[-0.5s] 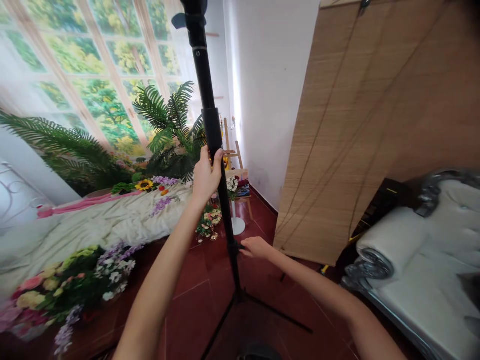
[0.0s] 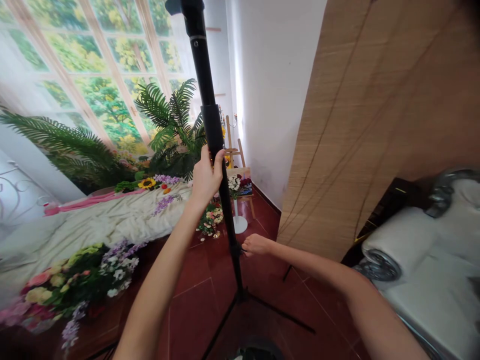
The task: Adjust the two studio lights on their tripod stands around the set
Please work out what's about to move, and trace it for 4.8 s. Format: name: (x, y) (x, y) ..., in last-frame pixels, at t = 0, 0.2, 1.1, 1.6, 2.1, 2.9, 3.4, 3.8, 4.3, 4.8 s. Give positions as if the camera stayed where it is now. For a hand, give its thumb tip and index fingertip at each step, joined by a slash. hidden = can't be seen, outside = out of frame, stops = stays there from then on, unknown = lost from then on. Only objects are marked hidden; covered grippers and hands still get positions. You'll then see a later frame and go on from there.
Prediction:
black ZHEYU studio light on tripod stand: (215, 138) (214, 138) (216, 138) (219, 144) (228, 182) (228, 184) (230, 183) (228, 177) (221, 158) (211, 135)
left hand: (224, 153)/(221, 149) (224, 153)/(221, 149) (223, 153)/(220, 147) (231, 199)/(228, 195) (237, 232)/(233, 230) (236, 236)/(233, 232) (235, 239)/(233, 233) (236, 237)/(235, 233) (234, 229)/(233, 225) (228, 180)/(227, 178)
right hand: (244, 253)/(248, 251) (244, 253)/(248, 251) (242, 252)/(247, 252) (250, 258)/(257, 260) (252, 262)/(257, 268) (244, 245)/(245, 250) (238, 247)/(237, 239) (245, 244)/(244, 244) (244, 244)/(245, 249) (244, 244)/(247, 250)

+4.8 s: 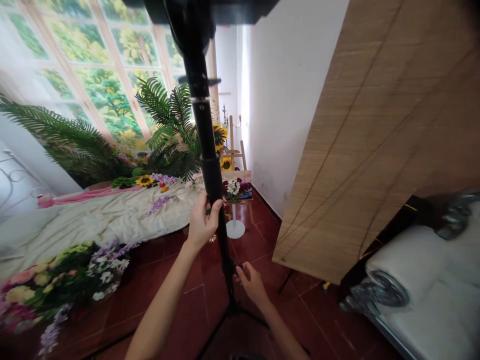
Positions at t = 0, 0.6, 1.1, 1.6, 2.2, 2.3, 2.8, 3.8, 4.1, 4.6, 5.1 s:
black ZHEYU studio light on tripod stand: (207, 140) (208, 134) (206, 126) (209, 131) (208, 133) (208, 134) (209, 136) (210, 139) stops
left hand: (221, 201)/(220, 197) (218, 165)/(219, 155) (215, 156)/(217, 147) (215, 162)/(216, 151) (215, 164)/(217, 155) (215, 164)/(217, 155) (216, 166)/(217, 157) (218, 167)/(217, 162) stops
right hand: (238, 268)/(240, 274) (239, 268)/(240, 273) (239, 269)/(240, 267) (245, 257)/(237, 273) (240, 264)/(239, 276) (237, 269)/(239, 271) (241, 265)/(241, 261) (239, 268)/(240, 270) (239, 261)/(239, 276) (237, 266)/(239, 274) (239, 258)/(239, 274)

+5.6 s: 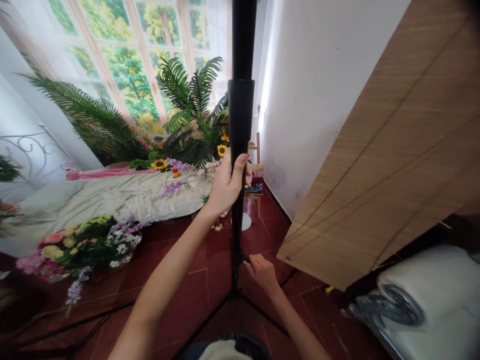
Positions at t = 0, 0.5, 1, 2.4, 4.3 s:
black ZHEYU studio light on tripod stand: (240, 128) (241, 127) (241, 148) hidden hidden
round black studio lamp on tripod stand: (67, 328) (67, 328) (67, 328) (67, 328) outside
left hand: (246, 156)/(252, 157) (245, 157)/(249, 156) (225, 198)/(228, 185) unknown

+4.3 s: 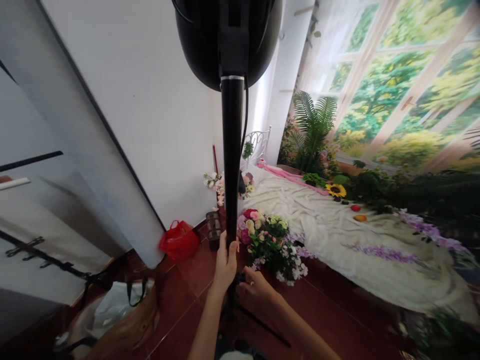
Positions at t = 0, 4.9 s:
right hand: (243, 284)/(244, 282) (240, 273)/(242, 279)

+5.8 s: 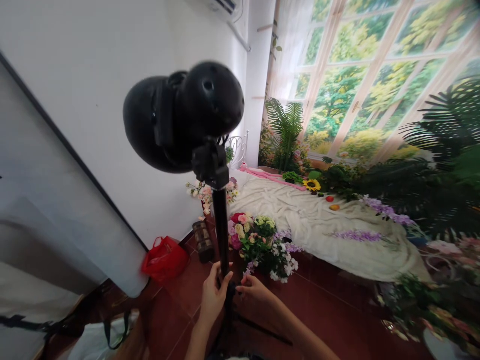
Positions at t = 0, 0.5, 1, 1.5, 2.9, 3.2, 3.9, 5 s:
round black studio lamp on tripod stand: (210, 150) (213, 191) (214, 209) (213, 231) (216, 250) (215, 249) (213, 207) (217, 168)
left hand: (231, 273)/(230, 265) (229, 284)/(227, 273) (230, 288)/(229, 282) (230, 288)/(230, 282) (230, 289)/(225, 281) (227, 287)/(224, 280) (223, 258)/(219, 245) (225, 265)/(223, 251)
right hand: (237, 289)/(244, 285) (236, 290)/(244, 286) (237, 289)/(244, 286) (237, 289)/(244, 285) (236, 287)/(238, 281) (228, 291)/(225, 283) (226, 266)/(221, 253) (238, 248)/(235, 238)

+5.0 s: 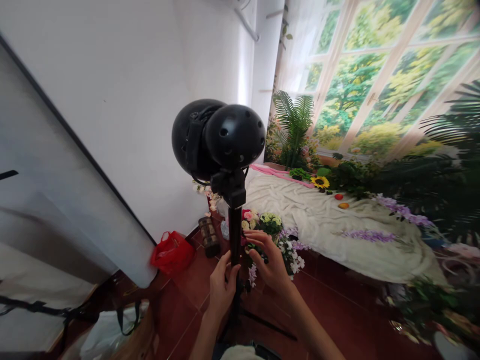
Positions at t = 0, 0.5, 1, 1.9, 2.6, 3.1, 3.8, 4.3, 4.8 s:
round black studio lamp on tripod stand: (227, 165) (230, 129) (233, 115) (235, 138) (235, 137) (235, 138) (229, 138) stops
left hand: (236, 265)/(234, 251) (236, 250)/(234, 235) (236, 239)/(233, 223) (238, 237)/(235, 220) (239, 237)/(235, 219) (239, 238)/(237, 223) (238, 238)/(234, 220) stops
right hand: (252, 250)/(248, 239) (251, 278)/(250, 275) (249, 295)/(244, 286) (248, 283)/(249, 282) (244, 277)/(247, 280) (250, 290)/(247, 287) (248, 284)/(249, 295) (248, 278)/(252, 291) (246, 289)/(245, 284)

